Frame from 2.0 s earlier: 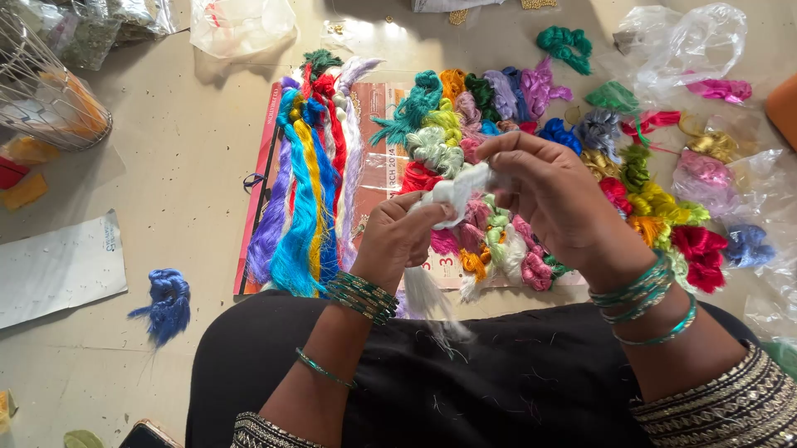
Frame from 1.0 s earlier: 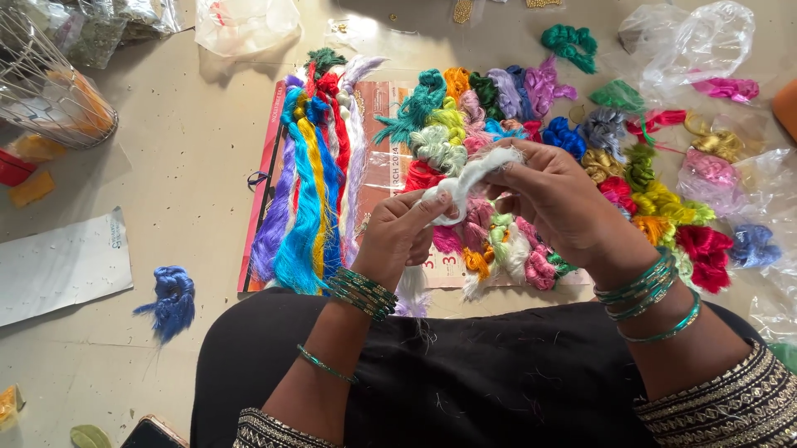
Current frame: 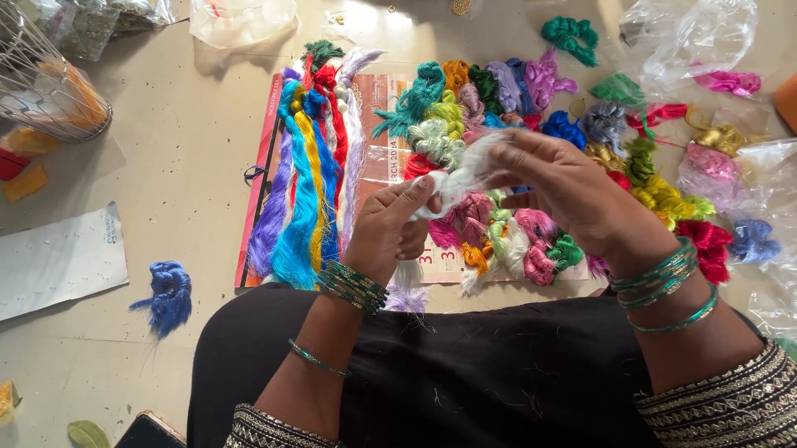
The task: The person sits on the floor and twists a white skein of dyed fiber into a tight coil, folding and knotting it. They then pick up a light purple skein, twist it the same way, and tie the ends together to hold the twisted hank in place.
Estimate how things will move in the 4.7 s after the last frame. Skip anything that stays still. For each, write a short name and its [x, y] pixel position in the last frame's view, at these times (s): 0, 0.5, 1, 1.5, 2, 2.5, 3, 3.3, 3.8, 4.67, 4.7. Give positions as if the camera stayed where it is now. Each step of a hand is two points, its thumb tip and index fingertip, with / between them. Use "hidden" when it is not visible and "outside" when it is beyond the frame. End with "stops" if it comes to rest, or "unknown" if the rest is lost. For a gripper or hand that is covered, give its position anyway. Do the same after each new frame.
white fiber skein: [446, 192] [445, 190] [442, 199] [447, 187] [450, 185] [458, 185] [468, 174] [472, 189] [489, 210] [481, 192] [483, 193]
left hand: [423, 180]/[432, 212] [422, 180]/[437, 211] [419, 182]/[431, 212] [424, 185]/[432, 211] [431, 186]/[434, 190] [432, 191]/[441, 190] [431, 190]/[437, 194] [439, 213]/[437, 201] [477, 247]/[465, 197] [437, 266]/[434, 247] [440, 273]/[434, 245]
right hand: [501, 151]/[478, 151] [475, 187]/[460, 148] [508, 167]/[492, 151] [476, 186]/[455, 171] [490, 165]/[473, 162] [501, 154]/[493, 155] [529, 142]/[514, 141] [508, 171]/[495, 169] [490, 182]/[483, 176] [514, 157]/[505, 147] [515, 156]/[506, 147]

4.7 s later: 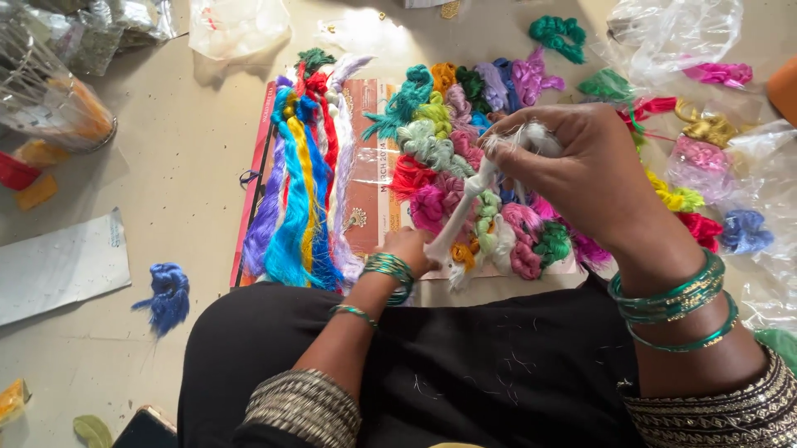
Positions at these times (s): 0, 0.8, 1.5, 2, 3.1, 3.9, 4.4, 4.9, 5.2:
white fiber skein: [473, 188] [484, 170] [461, 191] [482, 173] [479, 167] [485, 169] [456, 203] [483, 204] [499, 214]
left hand: [438, 269]/[433, 242] [436, 228]/[437, 229] [486, 217]/[473, 173] [443, 236]/[444, 236] [457, 212]/[450, 209] [434, 212]/[432, 211] [404, 192]/[404, 194] [443, 248]/[443, 247] [435, 272]/[427, 224]
right hand: [492, 147]/[485, 139] [523, 122]/[512, 108] [464, 165]/[456, 156] [514, 119]/[500, 109] [517, 117]/[495, 114] [525, 100]/[493, 82] [486, 236]/[498, 219] [499, 180]/[507, 174] [501, 182]/[512, 176]

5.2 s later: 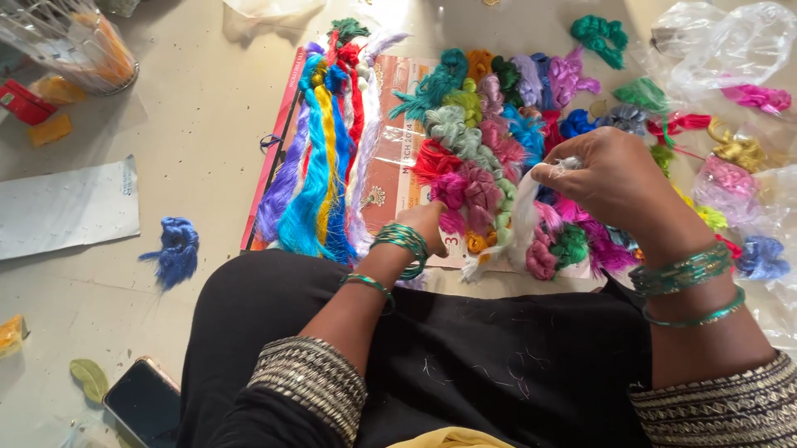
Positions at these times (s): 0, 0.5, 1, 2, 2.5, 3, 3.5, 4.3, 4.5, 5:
white fiber skein: [524, 205] [512, 216] [504, 206] [512, 213] [506, 205] [519, 229] [505, 213] [499, 227] [516, 227] [513, 229]
left hand: [445, 257]/[442, 209] [502, 233]/[502, 168] [492, 207]/[486, 213] [516, 231]/[498, 145] [460, 231]/[459, 230] [473, 264]/[469, 182] [487, 210]/[492, 192] [440, 260]/[459, 198] [479, 233]/[479, 152] [520, 236]/[545, 183]
right hand: [532, 173]/[543, 168] [523, 175]/[529, 179] [515, 178]/[528, 169] [505, 196]/[516, 174] [528, 193]/[542, 180] [512, 201]/[528, 194] [512, 237]/[519, 203] [530, 219]/[538, 199] [514, 224]/[529, 204] [504, 238]/[496, 215]

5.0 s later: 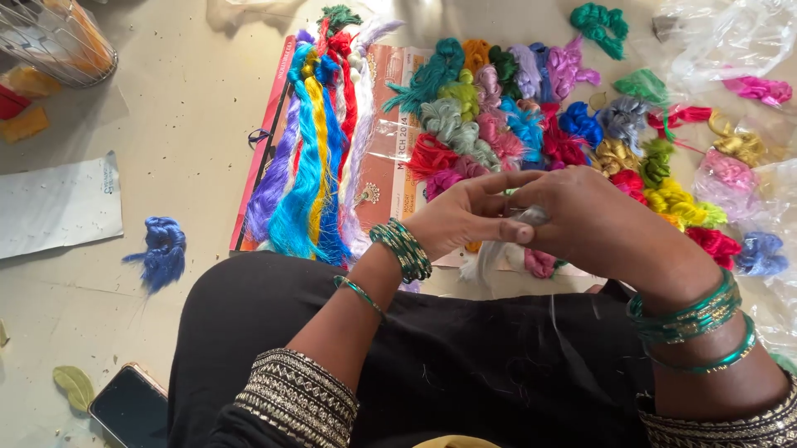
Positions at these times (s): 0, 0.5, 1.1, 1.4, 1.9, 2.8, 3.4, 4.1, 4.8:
white fiber skein: [513, 227] [503, 220] [500, 202] [504, 183] [501, 191] [500, 207] [502, 207] [509, 225] [493, 201]
left hand: [521, 234]/[545, 179] [512, 241]/[536, 209] [483, 205]/[483, 196] [478, 201]/[478, 185] [475, 226]/[466, 205] [477, 219]/[470, 222] [460, 240]/[448, 244] [494, 226]/[492, 152] [474, 218]/[479, 211]
right hand: [504, 236]/[496, 212] [502, 225]/[503, 211] [522, 218]/[535, 198] [538, 182]/[537, 162] [534, 173]/[540, 153] [529, 190]/[528, 171] [540, 174]/[551, 157] [516, 202]/[517, 178] [517, 202]/[517, 179]

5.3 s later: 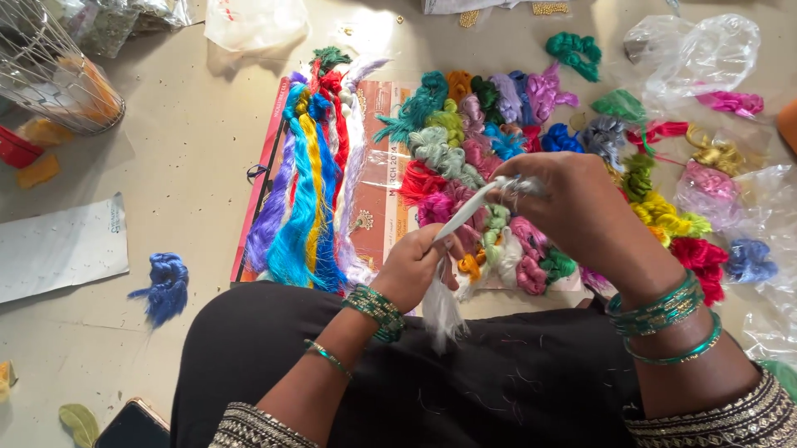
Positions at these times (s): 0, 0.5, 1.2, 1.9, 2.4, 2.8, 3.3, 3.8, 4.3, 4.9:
white fiber skein: [458, 220] [472, 200] [469, 227] [472, 218] [479, 211] [435, 186] [413, 227] [458, 211] [416, 206] [422, 193]
left hand: [452, 236]/[458, 256] [463, 230]/[466, 248] [448, 275]/[431, 221] [462, 228]/[465, 219] [455, 239]/[456, 259] [363, 192]/[369, 203] [412, 210]/[431, 214] [447, 212]/[468, 237] [411, 186]/[441, 192] [429, 200]/[442, 212]
right hand: [496, 198]/[499, 177] [515, 164]/[519, 144] [479, 205]/[483, 185] [490, 223]/[482, 202] [530, 178]/[525, 169] [507, 196]/[494, 176] [455, 231]/[432, 202] [463, 199]/[449, 186] [452, 200]/[437, 160] [438, 206]/[456, 197]

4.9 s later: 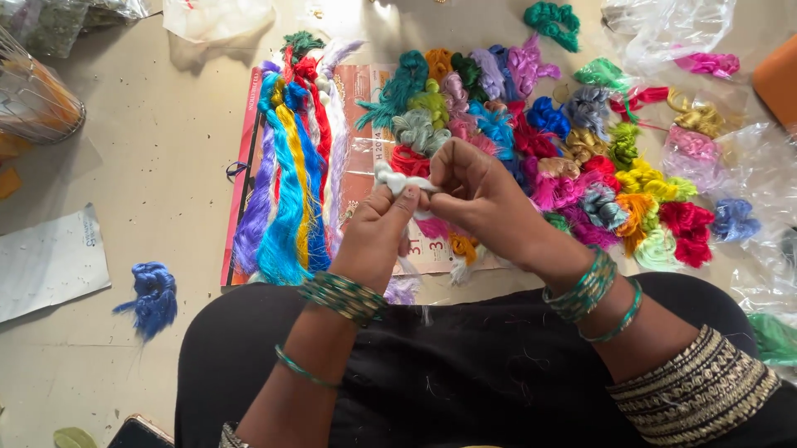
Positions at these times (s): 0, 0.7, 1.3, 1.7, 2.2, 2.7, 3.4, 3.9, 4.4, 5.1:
white fiber skein: [403, 184] [396, 185] [394, 187] [400, 193] [408, 187] [407, 181] [409, 189] [425, 181] [427, 190] [427, 191]
left hand: [412, 191]/[426, 203] [414, 188]/[410, 202] [407, 189]/[406, 201] [402, 204]/[395, 195] [410, 203]/[402, 205] [404, 192]/[393, 176] [410, 204]/[416, 199] [411, 195]/[424, 190] [420, 202]/[425, 197] [415, 202]/[416, 207]
right hand: [422, 197]/[440, 186] [440, 193]/[448, 181] [432, 199]/[432, 189] [419, 215]/[402, 205] [417, 219]/[419, 209] [409, 206]/[412, 190] [414, 213]/[411, 191] [447, 192]/[441, 177] [442, 193]/[438, 199] [448, 176]/[439, 177]

